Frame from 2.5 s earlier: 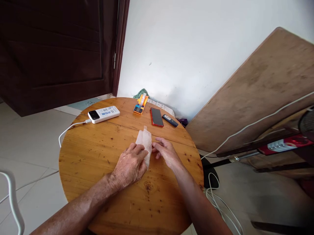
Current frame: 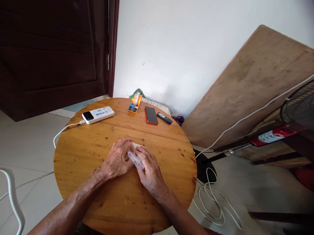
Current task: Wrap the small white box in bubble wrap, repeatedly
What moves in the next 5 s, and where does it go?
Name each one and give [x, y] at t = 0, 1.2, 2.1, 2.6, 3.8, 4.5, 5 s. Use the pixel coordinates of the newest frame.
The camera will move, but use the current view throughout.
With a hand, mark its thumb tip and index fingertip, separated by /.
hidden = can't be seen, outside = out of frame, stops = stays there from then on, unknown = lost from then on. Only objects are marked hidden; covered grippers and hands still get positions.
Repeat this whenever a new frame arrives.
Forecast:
bubble wrap sheet: [135, 157] [133, 152] [135, 149] [135, 149] [135, 150] [135, 152] [136, 152]
left hand: [132, 157]/[134, 152] [132, 148]/[131, 143] [135, 153]/[133, 148] [134, 155]/[133, 149] [135, 153]/[129, 132] [135, 150]/[130, 135] [137, 150]/[133, 135]
right hand: [141, 163]/[133, 151] [134, 159]/[135, 143] [137, 154]/[138, 144] [136, 155]/[136, 144] [136, 153]/[143, 136] [139, 151]/[141, 139] [139, 150]/[141, 140]

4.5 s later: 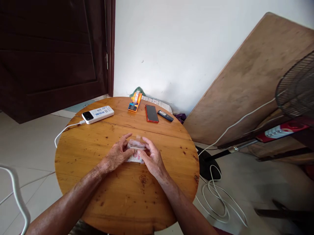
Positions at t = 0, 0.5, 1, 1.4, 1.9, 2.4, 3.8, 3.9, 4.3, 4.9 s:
small white box with red logo: hidden hidden [136, 153] [136, 150] hidden hidden [135, 146] [135, 146] [135, 148] [136, 152]
left hand: [135, 149]/[130, 134] [137, 149]/[132, 134] [135, 148]/[132, 134] [135, 143]/[132, 132] [134, 142]/[131, 134] [133, 142]/[132, 134] [127, 141]/[125, 131] [126, 140]/[123, 130] [131, 144]/[129, 133] [136, 153]/[135, 136]
right hand: [139, 150]/[141, 137] [139, 149]/[141, 138] [138, 141]/[138, 134] [140, 140]/[141, 132] [140, 144]/[136, 142] [140, 148]/[133, 147] [137, 151]/[137, 135] [138, 150]/[137, 137] [139, 145]/[137, 149] [156, 134]/[154, 137]

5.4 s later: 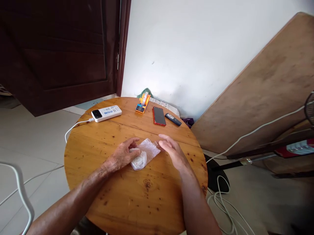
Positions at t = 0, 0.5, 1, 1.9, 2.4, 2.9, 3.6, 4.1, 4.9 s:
bubble wrap sheet: [144, 154] [146, 151] [147, 151] [148, 146] [147, 147] [147, 146] [146, 146] [146, 143] [145, 148]
small white box with red logo: [139, 160] [139, 161] [141, 159] [143, 156] [144, 154] stops
left hand: [140, 150]/[140, 140] [142, 149]/[140, 138] [140, 148]/[138, 139] [137, 146]/[134, 150] [131, 143]/[131, 136] [132, 139]/[132, 135] [133, 140]/[134, 133] [131, 139]/[128, 129] [130, 135]/[133, 135]
right hand: [160, 141]/[158, 136] [151, 143]/[153, 134] [155, 143]/[159, 133] [148, 150]/[152, 144] [163, 145]/[161, 139] [165, 146]/[163, 140] [164, 144]/[160, 142] [166, 146]/[165, 138] [162, 155]/[152, 160]

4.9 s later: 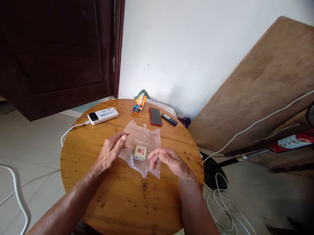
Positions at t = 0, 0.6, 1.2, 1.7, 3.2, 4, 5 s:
bubble wrap sheet: [140, 148] [138, 157] [137, 151] [137, 153] [137, 151] [137, 153] [130, 148]
small white box with red logo: [140, 153] [140, 153] [172, 145] [174, 147] [174, 147] [174, 147] [171, 142]
left hand: [126, 135]/[129, 136] [128, 151]/[133, 139] [138, 169]/[139, 142] [137, 174]/[140, 145] [136, 165]/[135, 145] [143, 184]/[144, 156] [135, 174]/[144, 158]
right hand: [157, 154]/[148, 159] [143, 163]/[142, 141] [176, 149]/[172, 139] [143, 152]/[142, 141] [151, 150]/[149, 145] [152, 150]/[148, 143] [169, 144]/[171, 138]

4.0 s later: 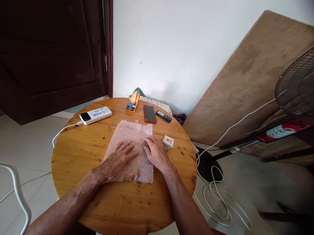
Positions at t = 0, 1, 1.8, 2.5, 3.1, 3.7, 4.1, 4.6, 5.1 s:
bubble wrap sheet: [131, 151] [124, 146] [127, 148] stops
small white box with red logo: [167, 142] [165, 138] [139, 143] [133, 146] stops
left hand: [137, 180]/[138, 153] [130, 171]/[138, 155] unknown
right hand: [146, 147]/[142, 141] [163, 140]/[165, 134] [138, 142]/[138, 140] [136, 154]/[134, 137] [138, 152]/[134, 139] [143, 150]/[139, 136] [146, 147]/[140, 138] [137, 151]/[134, 139] [136, 151]/[134, 138]

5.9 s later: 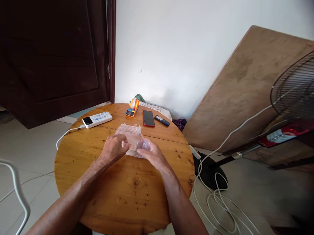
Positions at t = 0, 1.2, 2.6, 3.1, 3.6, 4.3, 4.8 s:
bubble wrap sheet: [132, 141] [131, 142] [129, 141] [135, 140] [136, 139] [138, 142] [134, 140]
left hand: [126, 143]/[126, 145] [127, 146]/[128, 145] [113, 149]/[113, 151] [129, 149]/[129, 150] [129, 153]/[134, 153] [131, 152]/[135, 152] [133, 152]/[135, 153]
right hand: [138, 149]/[138, 141] [142, 144]/[141, 141] [129, 154]/[126, 152] [130, 156]/[129, 142] [141, 153]/[135, 140] [144, 148]/[145, 139] [137, 143]/[138, 136]

